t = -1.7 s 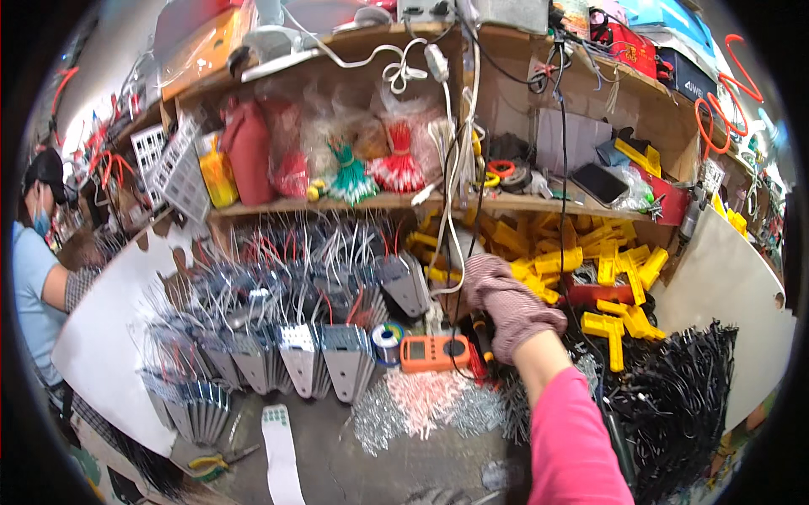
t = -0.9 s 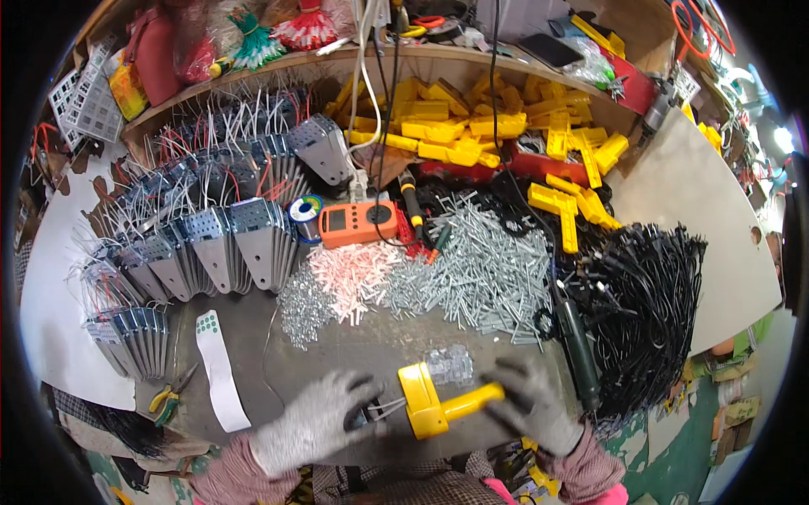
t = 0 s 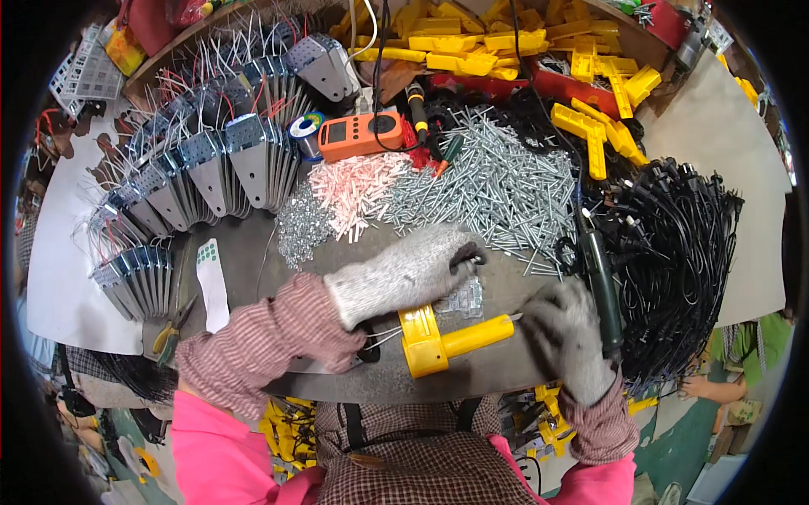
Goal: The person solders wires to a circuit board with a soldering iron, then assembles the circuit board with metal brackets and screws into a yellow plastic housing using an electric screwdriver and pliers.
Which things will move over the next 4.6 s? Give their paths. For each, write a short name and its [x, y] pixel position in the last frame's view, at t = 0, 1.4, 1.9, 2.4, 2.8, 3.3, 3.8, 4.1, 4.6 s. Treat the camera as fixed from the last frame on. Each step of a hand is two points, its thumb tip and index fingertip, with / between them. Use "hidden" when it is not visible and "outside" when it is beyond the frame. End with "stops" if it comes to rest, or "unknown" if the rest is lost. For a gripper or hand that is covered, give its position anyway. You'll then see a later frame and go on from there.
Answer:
yellow plastic handle housing: [440, 341] [425, 320] [400, 325] [422, 324] [421, 324] [414, 320] [411, 321] stops
dark green electric screwdriver: [602, 284] [602, 284] [602, 284] [613, 273] [567, 269] [544, 288] stops
left hand: [471, 271]/[476, 258] [378, 369]/[364, 312] [391, 375]/[371, 314] [401, 381]/[385, 316] [398, 372]/[383, 316] [397, 371]/[380, 314] [304, 285]/[305, 272] [324, 298]/[318, 287] [373, 351]/[362, 336]
right hand: [537, 317]/[531, 307] [448, 344]/[447, 309] [430, 344]/[412, 312] [603, 307]/[626, 276] [639, 253]/[619, 218] [597, 262]/[585, 243] [590, 256]/[577, 218] [590, 256]/[577, 219] [592, 260]/[572, 239]

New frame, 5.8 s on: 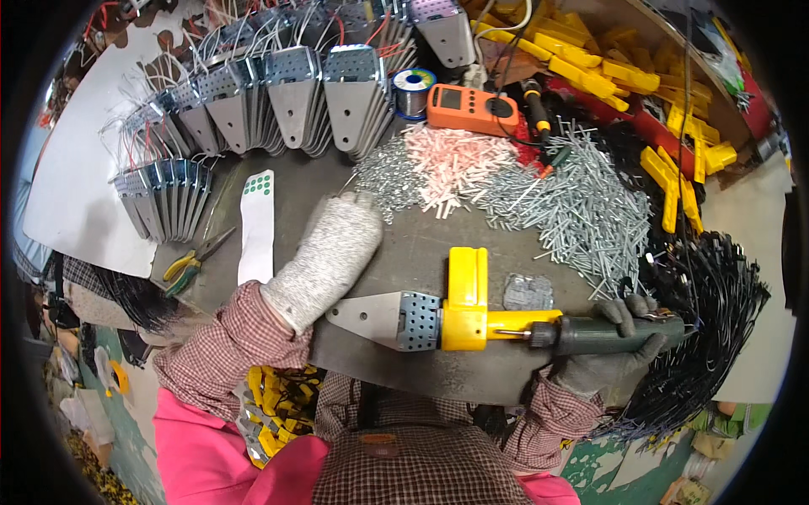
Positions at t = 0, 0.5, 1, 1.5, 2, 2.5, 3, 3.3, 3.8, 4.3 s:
yellow plastic handle housing: [473, 313] [473, 313] [473, 313] [473, 309] [472, 315] [473, 334] stops
triangular metal heating plate with white wires: [389, 321] [389, 321] [389, 321] [383, 309] [384, 316] [408, 322] stops
dark green electric screwdriver: [609, 336] [598, 343] [596, 345] [595, 342] [625, 330] [638, 325] [647, 322] stops
black power cord: hidden hidden hidden hidden hidden hidden hidden [735, 328] [646, 264] [609, 236]
left hand: [357, 233]/[360, 219] [425, 358]/[417, 339] [422, 357]/[419, 341] [420, 355]/[419, 338] [418, 363]/[417, 331] [432, 267]/[420, 248] [403, 205]/[407, 191] [419, 218]/[428, 203] [407, 297]/[416, 288] [395, 307]/[408, 295]
right hand: [663, 340]/[656, 304] [656, 341]/[643, 319] [652, 343]/[637, 324] [649, 346]/[631, 320] [665, 321]/[646, 291] [614, 313]/[628, 286] [570, 350]/[570, 321] [743, 305]/[749, 303] [657, 232]/[642, 245] [562, 349]/[549, 310]

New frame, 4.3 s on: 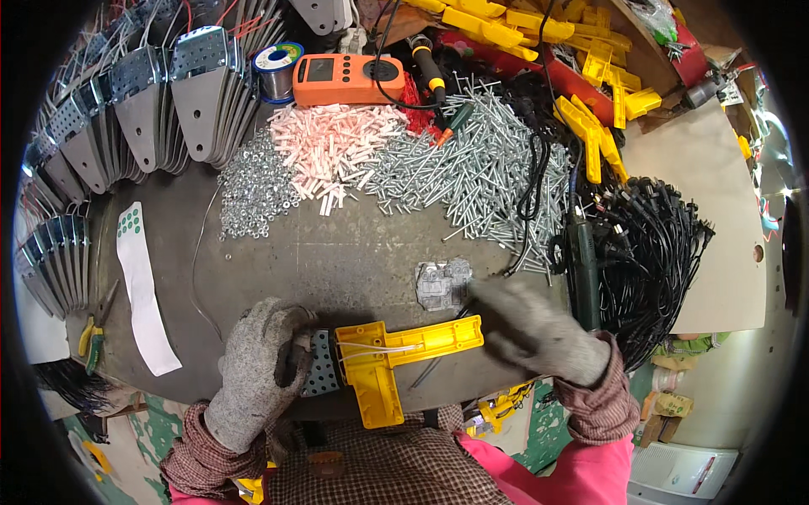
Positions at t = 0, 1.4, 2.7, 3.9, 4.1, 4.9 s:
small white insulating sleeve: hidden hidden [421, 225] [377, 247] [370, 251] hidden
left hand: [297, 335]/[307, 319] [355, 264]/[363, 246] [404, 244]/[400, 205] [367, 295]/[399, 246] [374, 279]/[388, 236] [381, 272]/[380, 255]
right hand: [499, 334]/[474, 297] [414, 264]/[411, 263] [432, 232]/[423, 205] [410, 270]/[404, 270] [408, 272]/[401, 268] [407, 283]/[399, 272]

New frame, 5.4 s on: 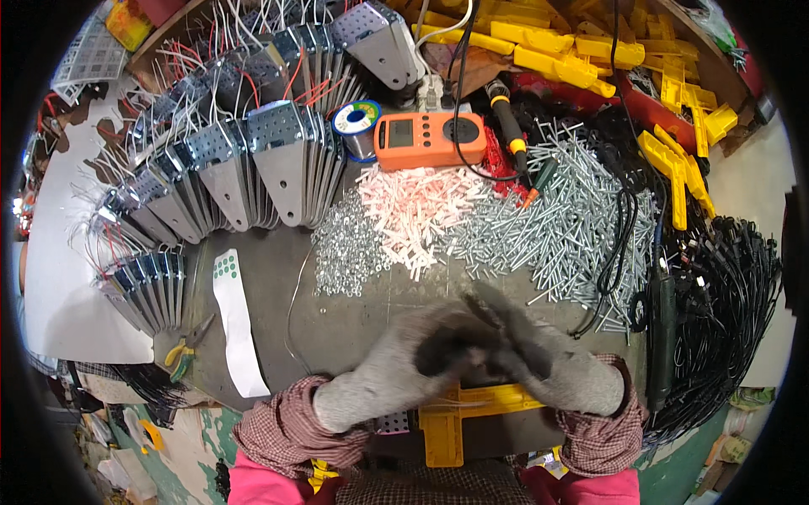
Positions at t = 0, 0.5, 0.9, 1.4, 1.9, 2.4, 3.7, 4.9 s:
yellow plastic handle housing: [453, 413] [453, 413] [453, 413] [453, 413] [453, 413] [453, 413] [449, 410] [440, 427]
triangular metal heating plate with white wires: [387, 420] [387, 420] [387, 420] [387, 420] [387, 420] [387, 420] [355, 397] [347, 397]
short red wire: hidden hidden hidden hidden [502, 305] [497, 302] hidden [481, 359]
short red wire: hidden hidden hidden hidden [514, 262] [471, 242] stops
left hand: [472, 361]/[491, 336] [447, 334]/[460, 321] [374, 324]/[366, 293] [462, 189]/[492, 166] [449, 368]/[482, 349] [451, 350]/[481, 319] [437, 440]/[440, 432] [461, 376]/[461, 355]
right hand: [489, 357]/[472, 311] [513, 314]/[491, 316] [525, 320]/[501, 312] [496, 318]/[470, 346] [524, 267]/[494, 275] [512, 293]/[500, 289] [486, 411]/[479, 381] [487, 364]/[481, 358]

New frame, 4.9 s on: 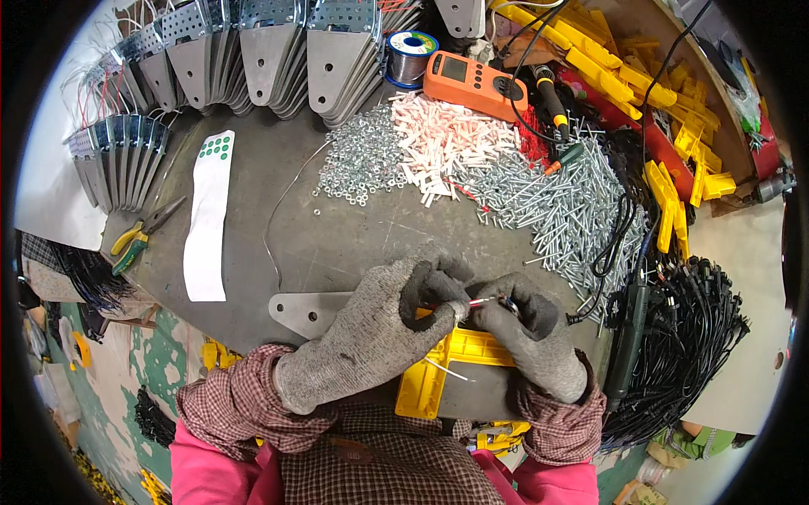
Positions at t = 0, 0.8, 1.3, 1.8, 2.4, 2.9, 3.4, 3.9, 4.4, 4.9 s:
short red wire: [478, 302] [476, 307] [481, 310] [471, 309] [470, 312] [469, 310] [474, 307] [475, 310] [466, 316] [457, 323]
left hand: [457, 314]/[459, 293] [459, 317]/[462, 279] [458, 328]/[469, 300] [452, 323]/[457, 289] [455, 326]/[453, 303] [450, 321]/[451, 301] [463, 325]/[460, 299] [464, 322]/[463, 292] [465, 326]/[460, 311] [456, 343]/[469, 307]
right hand: [483, 309]/[475, 303] [496, 311]/[491, 307] [514, 287]/[499, 277] [485, 309]/[478, 286] [480, 309]/[472, 303] [481, 308]/[473, 301] [497, 303]/[488, 278] [482, 311]/[482, 302] [476, 322]/[477, 315] [477, 321]/[481, 316]

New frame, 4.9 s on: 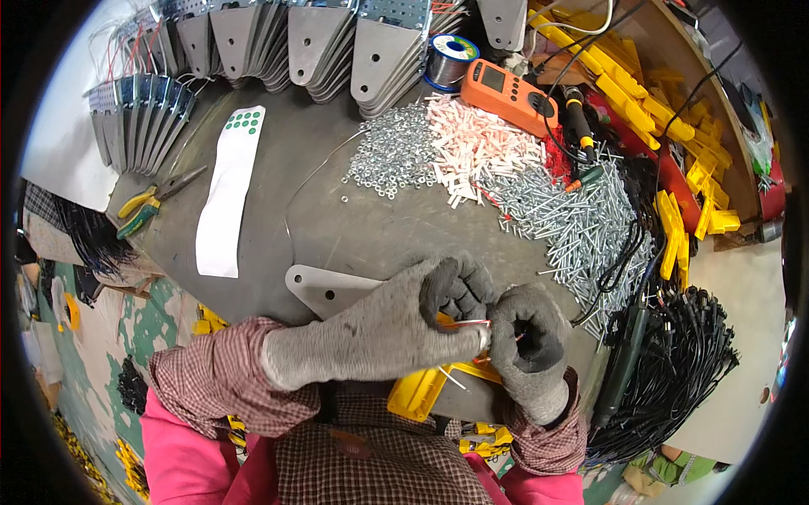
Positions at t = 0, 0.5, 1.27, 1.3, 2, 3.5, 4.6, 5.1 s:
short red wire: [473, 323] [461, 312] [470, 313] [469, 315] [477, 317] hidden [478, 329] hidden
left hand: [471, 342]/[487, 309] [480, 334]/[491, 309] [474, 322]/[486, 292] [477, 320]/[485, 292] [471, 318]/[486, 280] [453, 354]/[464, 319] [466, 343]/[475, 317] [460, 341]/[466, 310]
right hand: [491, 324]/[496, 319] [492, 340]/[496, 333] [498, 341]/[497, 326] [501, 342]/[501, 328] [491, 346]/[493, 321] [515, 365]/[521, 335] [485, 339]/[485, 326] [475, 345]/[476, 335]

